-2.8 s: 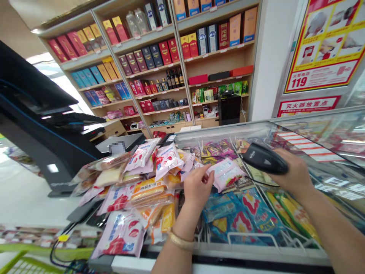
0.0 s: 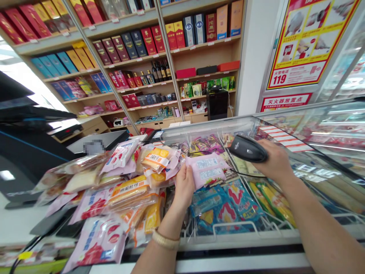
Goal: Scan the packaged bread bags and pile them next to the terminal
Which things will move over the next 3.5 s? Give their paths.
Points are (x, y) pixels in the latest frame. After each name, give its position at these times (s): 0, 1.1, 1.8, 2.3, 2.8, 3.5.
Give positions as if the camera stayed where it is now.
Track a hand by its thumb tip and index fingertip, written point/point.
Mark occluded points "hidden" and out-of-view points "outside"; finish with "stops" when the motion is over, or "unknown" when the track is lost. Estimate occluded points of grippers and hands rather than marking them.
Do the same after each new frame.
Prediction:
black handheld barcode scanner: (249, 149) (246, 153) (244, 153) (244, 157) (237, 169) (233, 172)
pink bread bag: (206, 170) (230, 198) stops
clear and orange toast bag: (156, 159) (156, 158) (159, 149) (184, 149) (180, 154) (179, 155)
left hand: (192, 163)/(194, 163) (167, 164)/(168, 154) (146, 158)/(152, 157) (174, 157)/(172, 153) (168, 161)/(175, 153) (176, 165)/(177, 154)
right hand: (250, 155)/(250, 152) (248, 159)/(246, 153) (246, 159)/(245, 154) (241, 162)/(242, 156) (236, 170)/(231, 166) (230, 175)/(225, 169)

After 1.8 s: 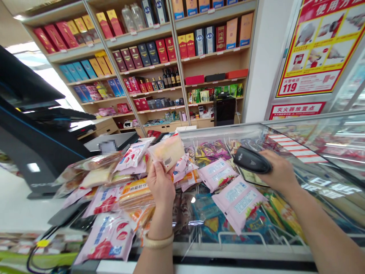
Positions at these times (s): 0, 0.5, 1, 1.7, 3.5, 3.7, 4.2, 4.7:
black handheld barcode scanner: (252, 161) (252, 164) (245, 176) (241, 178) (255, 161) (254, 164) (250, 166) (250, 166)
clear and orange toast bag: (169, 151) (193, 153) (189, 157) (188, 158) (223, 183) stops
pink bread bag: hidden (167, 162) (167, 162) (167, 162) (166, 154) (173, 148) (197, 154) (198, 154)
left hand: (156, 159)/(162, 158) (183, 160)/(181, 156) (177, 163)/(183, 156) (185, 168)/(185, 158) (162, 161)/(164, 154) (159, 160)/(163, 156) (180, 160)/(186, 159) (181, 160)/(186, 159)
right hand: (254, 166)/(254, 162) (249, 169)/(250, 163) (244, 177)/(238, 173) (238, 181)/(233, 175) (253, 167)/(254, 161) (250, 170)/(252, 163) (246, 171)/(248, 164) (246, 172)/(248, 164)

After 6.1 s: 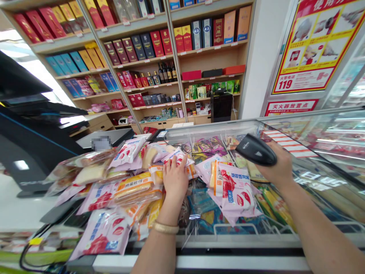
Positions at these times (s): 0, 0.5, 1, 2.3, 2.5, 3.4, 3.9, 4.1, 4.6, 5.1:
black handheld barcode scanner: (256, 151) (251, 157) (248, 160) (264, 148) (262, 148) (254, 145) (238, 146) (238, 145) (248, 141) (253, 141)
pink bread bag: (177, 158) (184, 149) (201, 157) (232, 176) (229, 180) stops
clear and orange toast bag: (187, 174) (187, 174) (187, 174) (187, 174) (185, 163) (187, 154) (189, 152) (190, 152) (208, 161) (198, 179)
left hand: (183, 167)/(184, 157) (170, 156)/(172, 150) (186, 155)/(185, 155) (220, 186)/(224, 165) (197, 180)/(198, 156) (173, 153)/(175, 147) (180, 154)/(179, 146) (181, 154)/(180, 146) (204, 166)/(205, 154) (199, 175)/(199, 156)
right hand: (253, 156)/(257, 153) (248, 162)/(249, 156) (246, 165)/(245, 159) (258, 154)/(263, 148) (257, 155)/(262, 149) (250, 152)/(253, 148) (233, 155)/(231, 144) (233, 154)/(231, 144) (243, 150)/(245, 142) (247, 149)/(252, 143)

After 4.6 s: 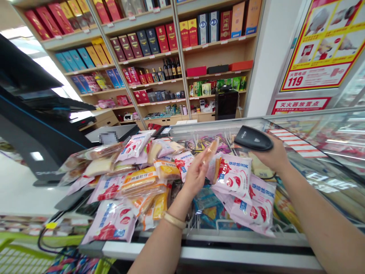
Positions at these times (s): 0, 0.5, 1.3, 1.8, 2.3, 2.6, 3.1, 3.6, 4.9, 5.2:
black handheld barcode scanner: (253, 139) (259, 139) (253, 142) (252, 144) (244, 153) (243, 153) (245, 153) (253, 145) (245, 154) (237, 164)
clear and orange toast bag: (212, 158) (199, 182) stops
pink bread bag: (184, 164) (182, 161) (187, 153) (192, 150) (199, 153) (200, 154) (201, 154) (216, 172) stops
clear and orange toast bag: (167, 170) (167, 170) (167, 170) (167, 170) (167, 170) (167, 170) (167, 170) (167, 170) (190, 157) (191, 158)
left hand: (208, 163)/(209, 151) (202, 172)/(203, 153) (189, 160)/(191, 150) (181, 151)/(183, 148) (187, 152)/(189, 151) (188, 152)/(190, 151) (189, 152)/(191, 151) (200, 170)/(205, 155) (173, 143)/(193, 143) (175, 145)/(196, 145)
right hand: (248, 148)/(250, 140) (253, 147)/(258, 141) (250, 149)/(252, 144) (247, 151)/(250, 147) (243, 157)/(240, 152) (243, 158)/(239, 152) (245, 156)/(241, 151) (249, 151)/(253, 146) (242, 159)/(241, 154) (239, 168)/(236, 163)

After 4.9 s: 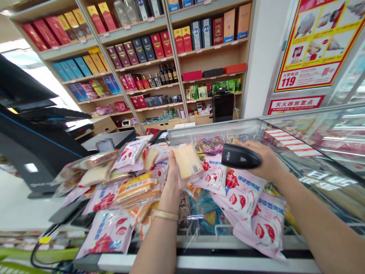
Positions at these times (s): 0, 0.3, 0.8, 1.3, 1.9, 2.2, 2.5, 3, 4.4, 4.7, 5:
black handheld barcode scanner: (241, 157) (234, 166) (233, 167) (237, 158) (250, 143) (248, 143) (246, 145) (245, 146) (235, 160) (235, 159) (237, 156)
clear and orange toast bag: (187, 162) (188, 163) (188, 163) (187, 160) (222, 173) (218, 179) stops
clear and orange toast bag: (137, 187) (137, 187) (137, 187) (137, 187) (137, 187) (137, 187) (145, 186) (142, 182) (192, 159) (191, 160) (208, 217)
left hand: (170, 148)/(189, 147) (171, 150)/(192, 150) (173, 151)/(192, 149) (175, 149)/(186, 147) (229, 178)/(222, 163) (166, 187)/(163, 168) (148, 196)/(142, 175) (140, 185)/(139, 172) (190, 171)/(186, 159) (189, 170)/(185, 158) (182, 223)/(200, 210)
right hand: (238, 162)/(236, 156) (236, 171)/(232, 166) (235, 171)/(232, 168) (238, 163)/(235, 158) (249, 149)/(252, 145) (248, 150)/(250, 145) (246, 152)/(248, 146) (245, 152)/(246, 147) (237, 164)/(234, 159) (237, 164)/(234, 159) (238, 161)/(235, 155)

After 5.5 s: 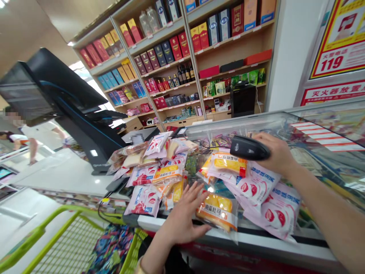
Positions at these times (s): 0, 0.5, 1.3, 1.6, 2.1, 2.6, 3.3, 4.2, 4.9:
black handheld barcode scanner: (250, 148) (250, 148) (251, 152) (249, 157) (243, 162) (247, 155) (249, 154) (249, 154) (247, 160)
clear and orange toast bag: (168, 174) (168, 173) (181, 159) (201, 163) (205, 164) (201, 161) (218, 206) stops
clear and orange toast bag: (164, 189) (164, 189) (164, 189) (164, 189) (164, 189) (164, 189) (164, 189) (166, 163) (199, 162)
left hand: (202, 221)/(207, 190) (175, 179)/(177, 168) (165, 153)/(170, 151) (190, 145)/(196, 151) (197, 144)/(203, 151) (193, 154)/(197, 148) (217, 224)/(216, 186) (170, 173)/(169, 167) (193, 164)/(204, 163)
right hand: (253, 152)/(250, 148) (253, 152)/(250, 147) (251, 154)/(248, 149) (248, 160)/(245, 156) (244, 164)/(241, 159) (247, 159)/(245, 154) (250, 157)/(244, 150) (250, 157)/(244, 149) (244, 164)/(244, 158)

